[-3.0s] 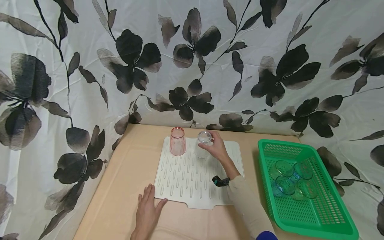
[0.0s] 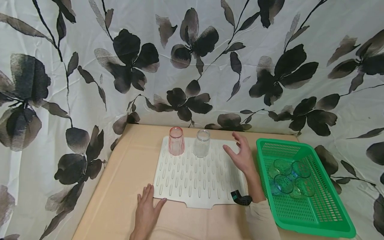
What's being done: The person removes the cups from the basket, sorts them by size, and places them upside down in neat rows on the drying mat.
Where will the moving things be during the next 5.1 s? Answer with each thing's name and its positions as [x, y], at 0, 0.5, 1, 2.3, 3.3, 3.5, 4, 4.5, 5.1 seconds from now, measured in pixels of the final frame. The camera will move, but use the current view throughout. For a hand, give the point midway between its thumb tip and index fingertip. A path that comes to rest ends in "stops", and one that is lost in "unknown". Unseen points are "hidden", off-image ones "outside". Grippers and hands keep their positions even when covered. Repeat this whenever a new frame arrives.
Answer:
small blue translucent cup: [281, 185] [281, 185] [281, 185] [281, 185] [279, 185] [279, 185] [279, 185] [284, 179] [277, 175]
right hand: [229, 139] [241, 143] [257, 153] [280, 177] [282, 185] [282, 186] [281, 187] [288, 181] [280, 176]

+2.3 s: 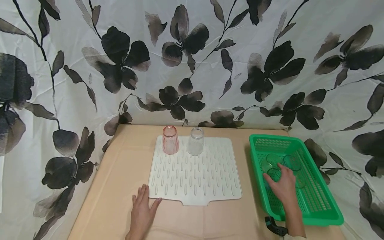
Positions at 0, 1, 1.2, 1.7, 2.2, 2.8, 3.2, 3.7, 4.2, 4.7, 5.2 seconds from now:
small blue translucent cup: [273, 176] [271, 178] [272, 178] [272, 178] [276, 172] [270, 167] [255, 168] [238, 170] [225, 173] [215, 174] [209, 176]
right hand: [273, 171] [275, 178] [275, 179] [274, 180] [280, 174] [272, 169] [256, 170] [238, 172] [224, 175] [214, 176] [207, 179]

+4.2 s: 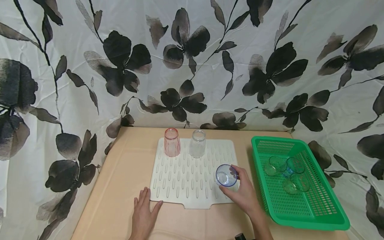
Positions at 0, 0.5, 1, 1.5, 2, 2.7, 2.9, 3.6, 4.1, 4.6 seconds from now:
small blue translucent cup: [226, 176] [217, 178] [210, 180] [201, 185] [199, 192] [198, 190] [197, 190] [197, 192] [197, 194] [197, 196]
left hand: [153, 197] [152, 195] [176, 189] [194, 188] [199, 193] [198, 193] [199, 193] [188, 195] [190, 199] [194, 202]
right hand: [226, 178] [216, 179] [209, 182] [200, 188] [198, 193] [195, 194] [192, 197] [201, 193] [199, 193] [194, 194]

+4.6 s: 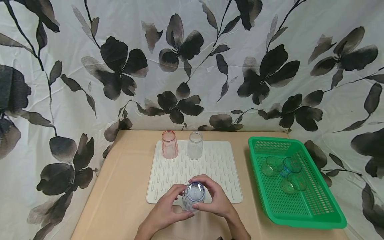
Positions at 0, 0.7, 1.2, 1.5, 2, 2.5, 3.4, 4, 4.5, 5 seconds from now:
small blue translucent cup: [194, 196] [193, 191] [191, 185] [189, 180] [184, 174] [178, 167] [169, 164] stops
left hand: [191, 202] [160, 197] [152, 201] stops
right hand: [191, 195] [189, 191] [186, 184] [184, 179] [180, 173] [174, 165] [165, 160] [168, 160] [174, 157] [187, 154]

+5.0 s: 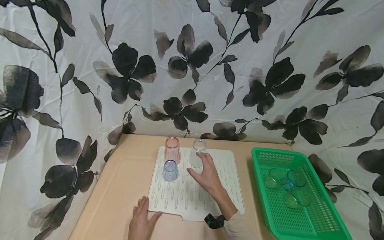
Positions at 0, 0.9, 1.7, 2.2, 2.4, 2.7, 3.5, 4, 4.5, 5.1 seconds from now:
right hand: [191, 162] [220, 159] [249, 161] [266, 162] [270, 162] [275, 164] [277, 171] [276, 175] [275, 176] [281, 171]

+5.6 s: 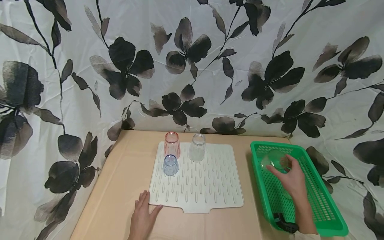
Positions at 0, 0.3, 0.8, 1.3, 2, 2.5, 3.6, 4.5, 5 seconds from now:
yellow-green translucent cup: [274, 161] [268, 162] [247, 165] [227, 169] [213, 176] [210, 178] [197, 189] [195, 192] [194, 193]
right hand: [279, 161] [271, 161] [248, 166] [227, 171] [213, 178] [209, 180] [195, 192] [190, 197] [189, 198]

